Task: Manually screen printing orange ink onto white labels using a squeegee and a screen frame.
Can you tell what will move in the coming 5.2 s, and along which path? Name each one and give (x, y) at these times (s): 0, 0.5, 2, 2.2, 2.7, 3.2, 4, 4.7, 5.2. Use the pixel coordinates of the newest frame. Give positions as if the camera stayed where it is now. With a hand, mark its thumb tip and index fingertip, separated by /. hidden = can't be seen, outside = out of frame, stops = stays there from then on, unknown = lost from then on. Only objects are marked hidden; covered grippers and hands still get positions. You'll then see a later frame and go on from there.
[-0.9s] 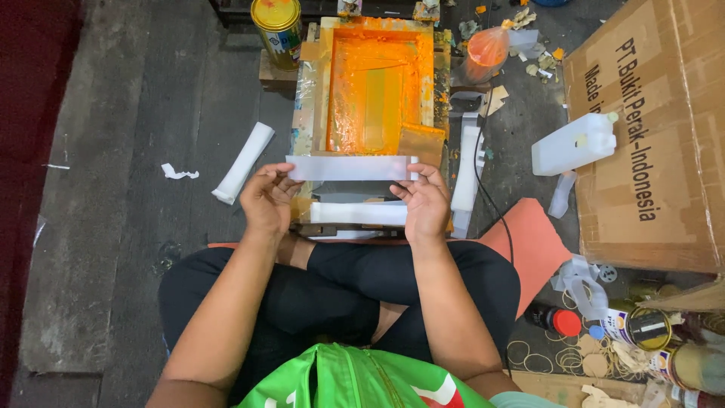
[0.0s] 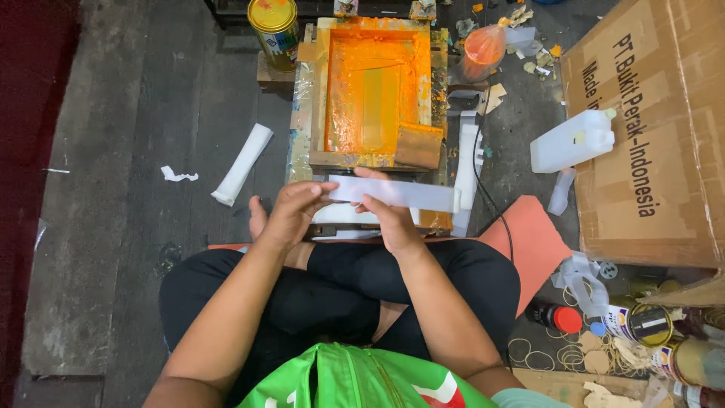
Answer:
translucent white label strip: (393, 194) (395, 202) (368, 195) (350, 191) (331, 185) (316, 181) (299, 186) (292, 187) (299, 183)
left hand: (317, 190)/(330, 184) (348, 206)/(346, 197) (308, 186)/(306, 173) (284, 181)/(284, 168) (268, 176)/(260, 169) (257, 171)/(247, 162) (336, 192)/(342, 175) (350, 200)/(350, 200) (329, 181)/(321, 180)
right hand: (367, 196)/(363, 168) (352, 203)/(345, 187) (362, 194)/(358, 180) (363, 192)/(358, 178) (364, 193)/(359, 177) (367, 192)/(360, 177) (356, 196)/(346, 182) (347, 208)/(338, 189) (355, 197)/(345, 180)

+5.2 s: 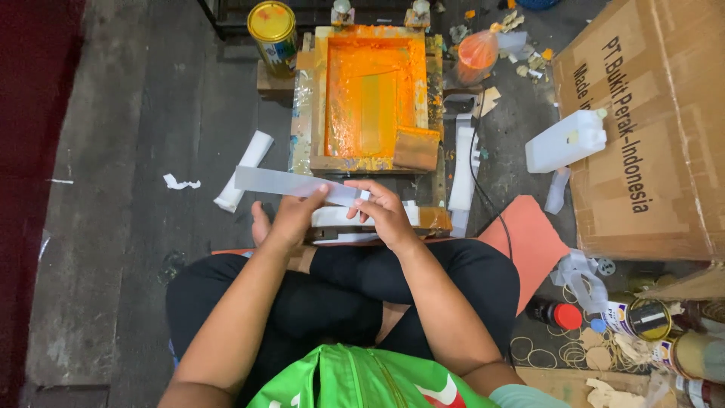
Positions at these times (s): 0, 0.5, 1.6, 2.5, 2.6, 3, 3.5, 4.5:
translucent white label strip: (301, 187) (320, 184) (318, 199) (312, 201) (311, 201) (317, 203) (335, 206) (341, 207)
left hand: (330, 184)/(323, 185) (282, 175)/(288, 177) (266, 186)/(271, 180) (311, 208)/(312, 201) (311, 209)/(312, 201) (310, 216)/(311, 201) (322, 217)/(323, 202) (335, 231)/(335, 210)
right hand: (356, 200)/(346, 183) (370, 192)/(362, 177) (367, 215)/(367, 206) (353, 222)/(353, 218) (353, 221)/(353, 219) (350, 228)/(347, 219) (339, 237)/(341, 231) (358, 210)/(356, 204)

